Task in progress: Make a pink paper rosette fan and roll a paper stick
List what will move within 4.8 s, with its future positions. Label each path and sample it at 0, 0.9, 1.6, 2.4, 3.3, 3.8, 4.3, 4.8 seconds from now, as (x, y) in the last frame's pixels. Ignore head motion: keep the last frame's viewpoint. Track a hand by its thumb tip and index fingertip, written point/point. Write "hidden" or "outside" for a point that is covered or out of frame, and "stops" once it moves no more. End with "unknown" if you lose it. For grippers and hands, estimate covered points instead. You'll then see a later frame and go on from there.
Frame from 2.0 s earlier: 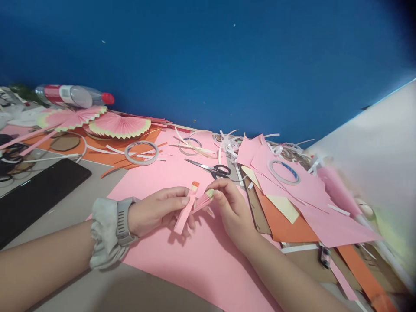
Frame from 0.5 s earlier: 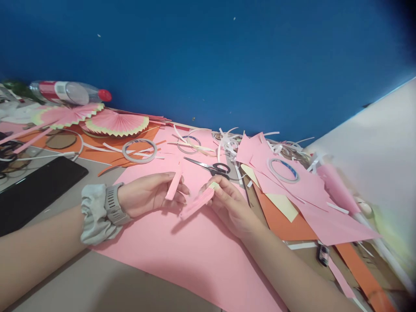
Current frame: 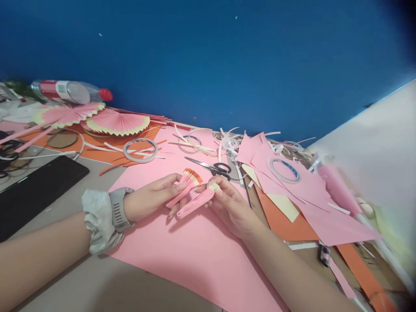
pleated pink paper with orange tip: (183, 188) (183, 183) (182, 186) (184, 209) (175, 225) (171, 223) (172, 208) (169, 186)
pleated pink paper with yellow tip: (198, 202) (200, 195) (192, 210) (194, 218) (199, 224) (214, 196) (188, 226) (194, 216)
left hand: (189, 183)/(189, 195) (191, 186)/(190, 192) (193, 187)/(180, 203) (195, 193)/(185, 216) (197, 201)/(189, 233) (195, 198)/(185, 225) (188, 182)/(183, 206) (173, 163)/(175, 182)
right hand: (214, 188)/(211, 190) (217, 182)/(214, 185) (207, 193)/(201, 195) (208, 193)/(202, 199) (208, 194)/(202, 202) (220, 177)/(215, 188) (203, 200)/(200, 206) (200, 203)/(196, 203)

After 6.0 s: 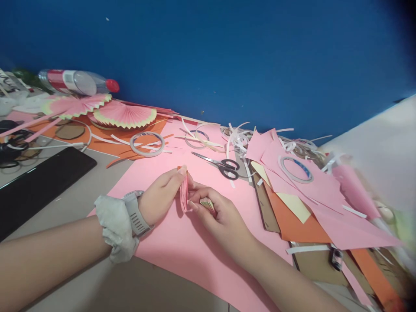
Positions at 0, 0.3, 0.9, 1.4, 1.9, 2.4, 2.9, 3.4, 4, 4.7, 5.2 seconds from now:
pleated pink paper with orange tip: (184, 190) (183, 189) (176, 179) (176, 180) (176, 180) (174, 177) (175, 181) stops
pleated pink paper with yellow tip: (207, 205) (207, 206) (204, 215) (209, 208) (214, 202) (218, 195) (227, 194) (214, 203) (211, 207) (188, 224) (197, 213)
left hand: (188, 166)/(193, 186) (187, 166)/(191, 185) (179, 156)/(185, 175) (180, 155)/(185, 174) (181, 157)/(185, 175) (180, 154)/(182, 172) (181, 156)/(184, 175) (180, 157)/(185, 175) (181, 159)/(186, 176) (177, 157)/(182, 175) (179, 159)/(185, 181)
right hand: (193, 203)/(191, 207) (193, 204)/(191, 209) (189, 216)/(186, 220) (190, 220)/(187, 223) (188, 220)/(189, 216) (220, 175)/(200, 175) (230, 168)/(214, 185) (229, 173)/(221, 186) (224, 180)/(219, 193) (196, 207)/(193, 209) (213, 188)/(213, 191)

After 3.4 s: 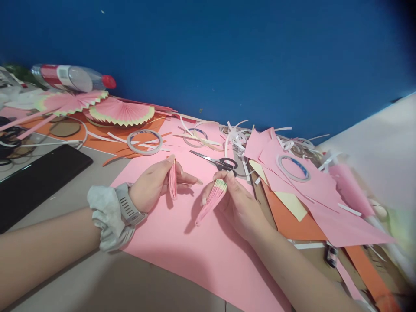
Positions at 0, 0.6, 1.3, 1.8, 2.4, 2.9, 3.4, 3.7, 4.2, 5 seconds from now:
pleated pink paper with orange tip: (173, 179) (174, 181) (172, 179) (171, 181) (191, 198) (193, 208) (191, 199) (169, 179) (176, 202) (172, 202)
pleated pink paper with yellow tip: (211, 202) (209, 206) (185, 222) (194, 211) (201, 195) (197, 192) (199, 191) (211, 175) (182, 216) (186, 208)
left hand: (177, 155)/(183, 173) (179, 157)/(184, 175) (175, 155)/(180, 173) (177, 157)/(182, 179) (195, 201)/(193, 219) (194, 208)/(189, 220) (192, 197)/(192, 211) (180, 154)/(179, 177) (197, 183)/(191, 208) (194, 184)/(196, 211)
right hand: (227, 172)/(219, 184) (222, 178)/(217, 192) (194, 206)/(190, 208) (211, 186)/(211, 189) (200, 201)/(197, 190) (202, 196)/(197, 175) (205, 188)/(206, 188) (224, 173)/(222, 175) (198, 202)/(196, 203) (204, 197)/(200, 195)

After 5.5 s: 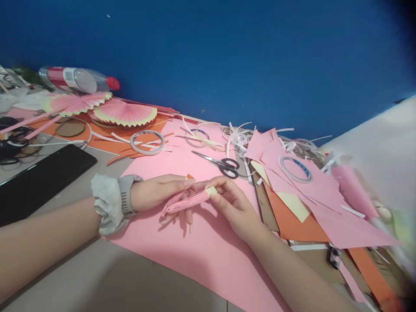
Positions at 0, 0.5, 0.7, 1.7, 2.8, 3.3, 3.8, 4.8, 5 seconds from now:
pleated pink paper with orange tip: (176, 198) (174, 200) (175, 201) (177, 205) (178, 206) (182, 205) (186, 201) stops
pleated pink paper with yellow tip: (190, 201) (208, 182) (197, 201) (184, 215) (184, 211) (185, 210) (186, 209) stops
left hand: (196, 181)/(200, 206) (196, 181)/(188, 204) (196, 181)/(190, 207) (201, 190)/(197, 219) (199, 190)/(198, 214) (200, 189)/(195, 214) stops
right hand: (211, 191)/(208, 191) (223, 179)/(221, 178) (215, 188)/(212, 189) (202, 201)/(201, 203) (202, 204)/(203, 199) (203, 203)/(207, 202) (202, 204)/(205, 204) (201, 200)/(209, 198) (203, 199)/(208, 189)

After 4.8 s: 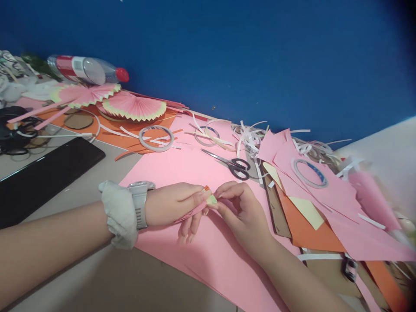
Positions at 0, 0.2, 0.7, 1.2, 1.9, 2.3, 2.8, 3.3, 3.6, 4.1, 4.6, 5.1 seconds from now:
pleated pink paper with orange tip: (199, 199) (198, 199) (203, 203) (207, 192) (214, 180) (213, 185) (212, 185) (220, 181) (219, 183) (209, 190) (206, 195) (212, 186)
pleated pink paper with yellow tip: (198, 208) (198, 208) (202, 215) (209, 200) (214, 187) (212, 190) (212, 188) (219, 186) (220, 191) (208, 194) (206, 198) (212, 190)
left hand: (213, 189)/(204, 214) (213, 189)/(204, 214) (214, 191)/(208, 212) (215, 190)/(205, 205) (211, 190)/(207, 176) (209, 192)/(205, 190) (208, 186)/(205, 186) (208, 190)/(207, 189) (208, 194)/(203, 197) (210, 194)/(208, 194) (211, 199)/(208, 202) (211, 191)/(212, 186)
right hand: (213, 201)/(221, 200) (214, 200)/(220, 190) (203, 230)/(204, 187) (211, 209)/(205, 181) (226, 191)/(231, 175) (223, 196)/(227, 182) (223, 197)/(228, 185) (234, 188)/(234, 177) (224, 196)/(231, 168) (216, 198)/(213, 198) (214, 203)/(212, 205) (218, 198)/(217, 192)

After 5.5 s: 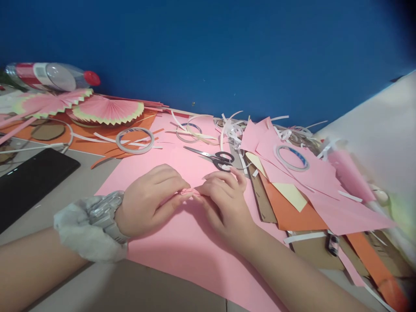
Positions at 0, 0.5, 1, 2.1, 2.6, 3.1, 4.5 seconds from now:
pleated pink paper with orange tip: (192, 191) (198, 179) (195, 188) stops
left hand: (188, 194)/(191, 196) (179, 182)/(188, 179) (191, 197)/(192, 182) (185, 190)/(188, 190) (192, 197)/(200, 187) (182, 189)/(198, 186) (187, 194)/(192, 193)
right hand: (199, 193)/(195, 197) (196, 197)/(201, 169) (197, 197)/(199, 192) (196, 200)/(205, 184) (198, 193)/(202, 184) (197, 200)/(204, 181) (189, 215)/(193, 169)

